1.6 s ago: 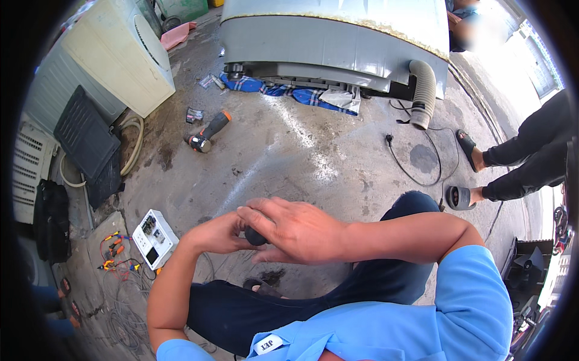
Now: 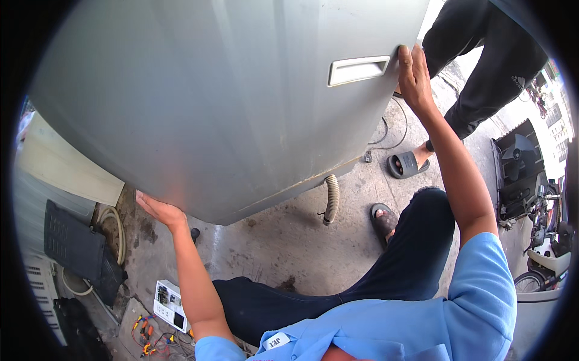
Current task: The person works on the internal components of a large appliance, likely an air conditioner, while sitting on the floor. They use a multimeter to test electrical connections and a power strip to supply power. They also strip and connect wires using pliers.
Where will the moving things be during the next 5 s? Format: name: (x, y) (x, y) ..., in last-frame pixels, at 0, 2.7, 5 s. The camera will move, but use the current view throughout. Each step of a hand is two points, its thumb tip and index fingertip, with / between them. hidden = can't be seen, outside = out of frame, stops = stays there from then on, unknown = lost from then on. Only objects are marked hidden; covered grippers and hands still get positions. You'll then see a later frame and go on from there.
gray washing machine: (235, 99) (292, 50) hidden
left hand: (139, 189)/(145, 174) (84, 163)/(119, 140) (192, 102)/(188, 93)
right hand: (402, 50)/(405, 38) outside unknown

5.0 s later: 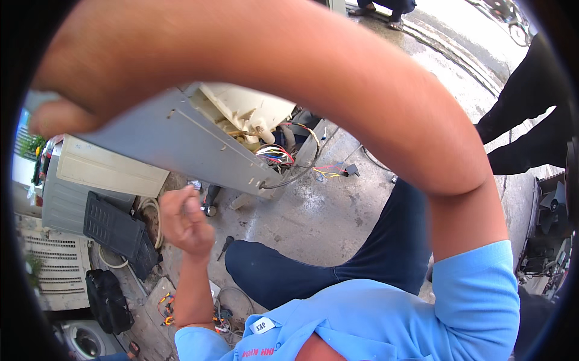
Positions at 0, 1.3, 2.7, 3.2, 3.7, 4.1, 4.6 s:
black power cord: (309, 165) (307, 198) (319, 245) (327, 233) stops
black capacitor with leads: (351, 170) (351, 170) (351, 170) (347, 178) (370, 198) (371, 210) (367, 219)
gray test cord with plug: hidden (371, 131) (371, 131) (379, 164) (371, 164) stops
thin wire bundle with yellow ends: (317, 153) (317, 153) (317, 153) (324, 169) (330, 177) (329, 162) (323, 166)
left hand: (197, 196)/(193, 184) (244, 276)/(245, 260) (287, 279)/(280, 265) (324, 186)/(320, 175) (344, 206)/(349, 196) (349, 195)/(355, 198) (361, 209)/(364, 215)

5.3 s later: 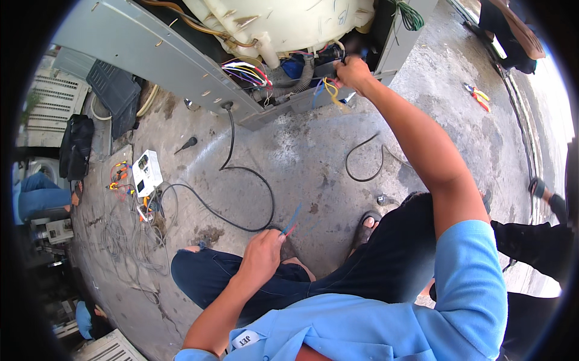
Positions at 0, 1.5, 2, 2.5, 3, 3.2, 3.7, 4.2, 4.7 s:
black capacitor with leads: (279, 235) (288, 183) stops
gray test cord with plug: (364, 161) (370, 168) (454, 112) stops
thin wire bundle with yellow ends: (335, 81) (292, 116) stops
black-sleeved multicolor wire harness: (246, 72) (246, 72) (237, 76) (260, 27) (278, 48) (244, 47) (224, 45) (220, 34) (238, 35)
left hand: (284, 239)/(283, 239) (284, 185)/(284, 164) (245, 144)/(245, 134) (251, 116)/(251, 99) (242, 29)/(241, 30) (235, 48)/(238, 49) (250, 40)/(251, 37) (248, 34)/(253, 27) (233, 43)/(246, 44)
right hand: (334, 65)/(338, 75) (395, 182)/(394, 168) (237, 89)/(243, 85) (288, 36)/(294, 46) (171, 12)/(178, 5) (155, 32)/(158, 49) (194, 21)/(196, 25) (210, 14)/(207, 13) (166, 37)/(171, 40)

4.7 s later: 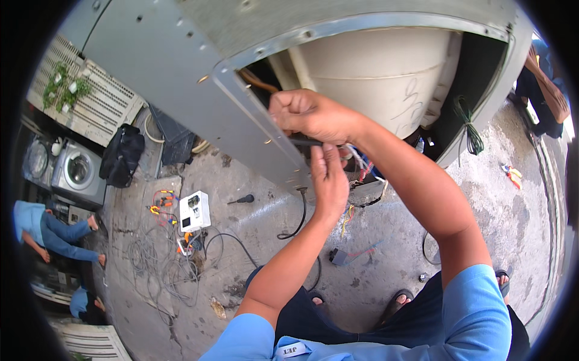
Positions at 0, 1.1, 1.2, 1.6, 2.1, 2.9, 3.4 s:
black-sleeved multicolor wire harness: (344, 149) (335, 170) (328, 167) (292, 154) (332, 161) (331, 144) (340, 151)
left hand: (329, 141)/(337, 141) (298, 135)/(306, 145) (301, 135)/(307, 144) (305, 143)/(301, 142) (300, 136)/(302, 140) stops
right hand: (271, 123)/(274, 127) (246, 133)/(247, 144) (250, 129)/(251, 140) (244, 132)/(247, 135) (249, 133)/(251, 137) (247, 121)/(255, 126) (265, 132)/(268, 124)

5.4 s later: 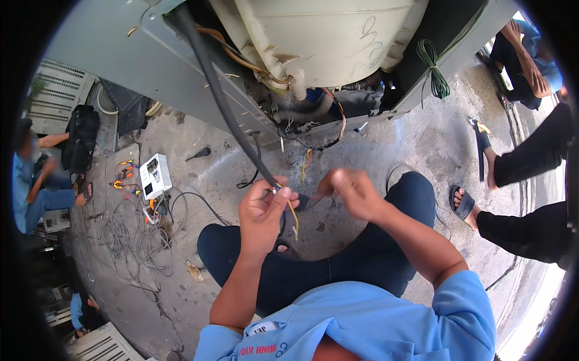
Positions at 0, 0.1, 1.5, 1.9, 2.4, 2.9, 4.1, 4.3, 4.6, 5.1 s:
black-sleeved multicolor wire harness: (267, 176) (286, 179) (379, 104) (381, 95) (393, 83) (394, 77) (373, 88) (371, 91) (361, 92) (331, 119)
roll of tape: hidden hidden hidden hidden hidden hidden (67, 283) (220, 187) (339, 219) (339, 210)
left hand: (278, 189)/(274, 177) (298, 191)/(295, 174) (264, 149)/(265, 154) (258, 150)/(260, 156) (243, 172)/(239, 178) (247, 166)/(244, 171) (66, 288)/(62, 268) (206, 222)/(215, 209) (341, 221)/(332, 217) (335, 124)/(339, 122)
right hand: (321, 195)/(319, 202) (338, 155)/(321, 172) (426, 123)/(420, 128) (434, 109)/(429, 119) (441, 102)/(434, 111) (437, 95)/(431, 103) (430, 107)/(423, 115) (427, 106)/(420, 113) (419, 110)/(412, 118) (386, 149)/(380, 153)

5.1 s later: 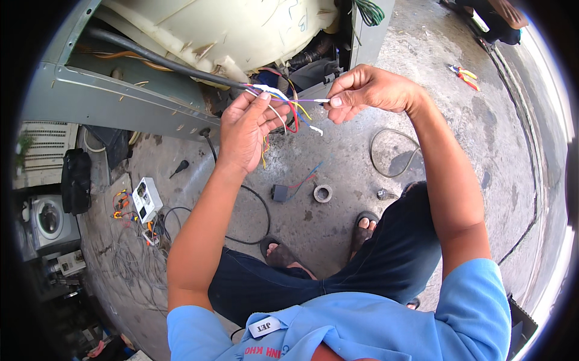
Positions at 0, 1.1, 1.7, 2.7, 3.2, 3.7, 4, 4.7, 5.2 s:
black-sleeved multicolor wire harness: (261, 89) (255, 108) (220, 97) (199, 101) (196, 100) (220, 100) (243, 109) (228, 124) (229, 127)
left hand: (266, 93)/(275, 92) (256, 113)/(266, 115) (223, 112)/(202, 113) (244, 158)/(247, 151) (223, 165)/(228, 157) (246, 171)/(240, 153) (250, 131)/(252, 136) (241, 122)/(240, 114) (230, 124)/(229, 113)
right hand: (334, 104)/(333, 112) (284, 98)/(290, 111) (340, 94)/(332, 97) (290, 117)/(310, 127) (301, 156)/(305, 154) (240, 112)/(243, 115) (257, 132)/(255, 130) (316, 67)/(312, 60) (462, 110)/(465, 101)

